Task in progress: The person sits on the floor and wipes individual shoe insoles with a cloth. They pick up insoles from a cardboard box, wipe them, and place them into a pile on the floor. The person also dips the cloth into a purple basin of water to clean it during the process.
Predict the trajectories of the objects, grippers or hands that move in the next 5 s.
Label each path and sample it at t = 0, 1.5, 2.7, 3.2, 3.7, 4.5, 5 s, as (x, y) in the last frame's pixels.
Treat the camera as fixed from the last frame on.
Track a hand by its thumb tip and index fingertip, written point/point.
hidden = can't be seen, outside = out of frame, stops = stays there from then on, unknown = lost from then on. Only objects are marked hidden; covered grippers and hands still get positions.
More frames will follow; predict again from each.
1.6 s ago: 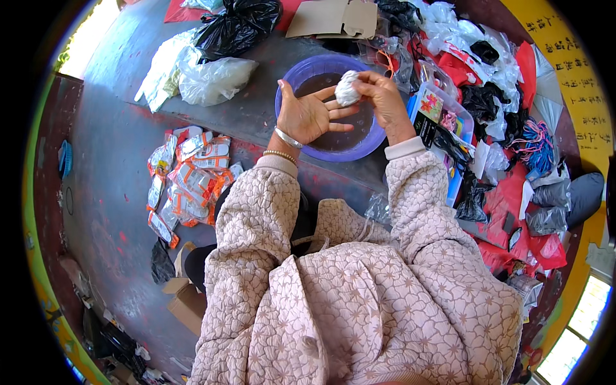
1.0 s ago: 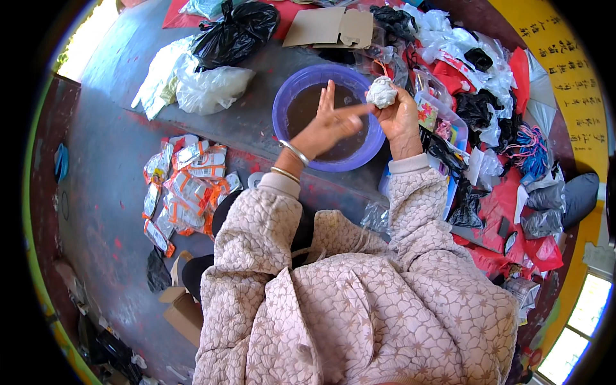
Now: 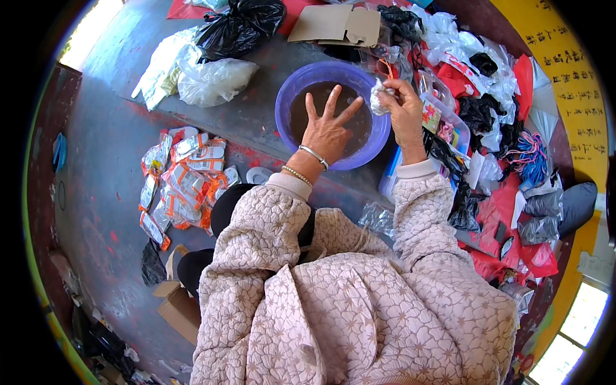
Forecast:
white cloth: (380, 97) (336, 137) hidden hidden hidden (351, 102) (355, 98)
left hand: (343, 142)/(352, 137) (309, 113)/(296, 103) (307, 105)/(323, 108) (312, 102)/(324, 103) (320, 104)/(328, 104) (337, 103)/(334, 89) (339, 97)/(345, 102)
right hand: (380, 97)/(382, 88) (354, 128)/(357, 120) (306, 115)/(311, 120) (314, 104)/(316, 110) (321, 100)/(325, 103) (372, 90)/(363, 93) (364, 90)/(363, 87)

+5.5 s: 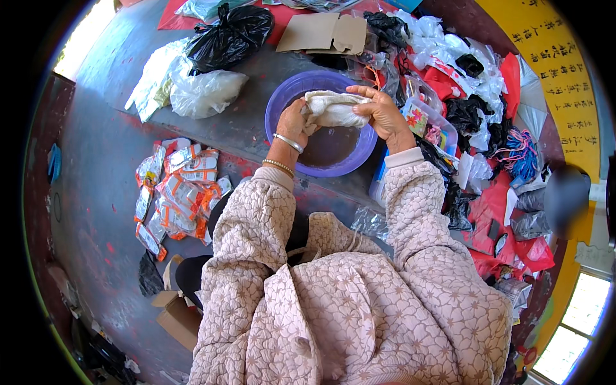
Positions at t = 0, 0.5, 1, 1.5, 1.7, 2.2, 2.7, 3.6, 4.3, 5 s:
white cloth: (335, 109) (340, 109) (321, 133) (334, 109) (339, 99) (309, 111) hidden hidden (332, 106) (321, 115)
left hand: (300, 98)/(313, 99) (298, 101)/(308, 106) (292, 108)/(294, 104) (330, 127)/(330, 113) (321, 109)/(331, 109) (315, 108)/(326, 107) (303, 104)/(326, 108) (305, 100)/(331, 107) (291, 98)/(316, 102) (303, 90)/(326, 105)
right hand: (354, 106)/(348, 91) (365, 87)/(359, 88) (327, 153)/(318, 150) (346, 92)/(339, 95) (361, 72)/(354, 79) (317, 98)/(321, 105) (311, 106)/(315, 92) (316, 104)/(315, 112) (333, 85)/(325, 96) (323, 91)/(321, 88)

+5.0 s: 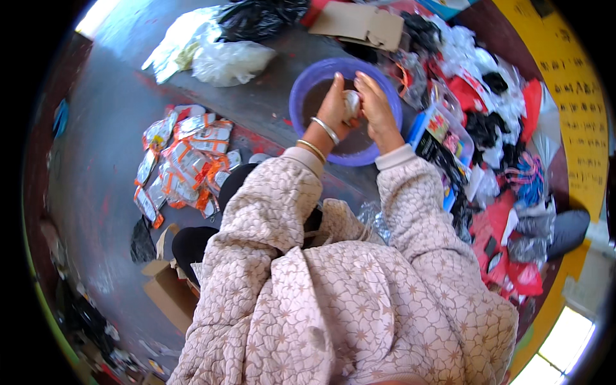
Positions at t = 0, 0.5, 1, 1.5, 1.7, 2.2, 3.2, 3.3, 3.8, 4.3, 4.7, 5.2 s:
white cloth: (351, 103) (353, 100) (354, 97) (355, 93) (360, 89) (360, 104) (146, 218) (149, 222) (152, 228) (146, 230) (152, 255) (151, 231)
left hand: (338, 75)/(359, 94) (361, 99)/(365, 103) (354, 90)/(363, 93) (357, 98)/(357, 84) (355, 94)/(356, 86) (361, 91)/(359, 85) (138, 233)/(109, 209) (142, 240)/(134, 219) (148, 249)/(147, 237) (140, 242)/(151, 224) (145, 246)/(149, 229) (136, 253)/(141, 230)
right hand: (359, 80)/(355, 77) (361, 94)/(351, 86) (357, 90)/(348, 93) (366, 93)/(366, 88) (378, 89)/(377, 84) (370, 90)/(367, 87) (134, 216)/(140, 207) (135, 210)/(141, 206) (131, 205)/(133, 212) (130, 222)/(129, 220) (148, 251)/(143, 245) (153, 226)/(154, 219)

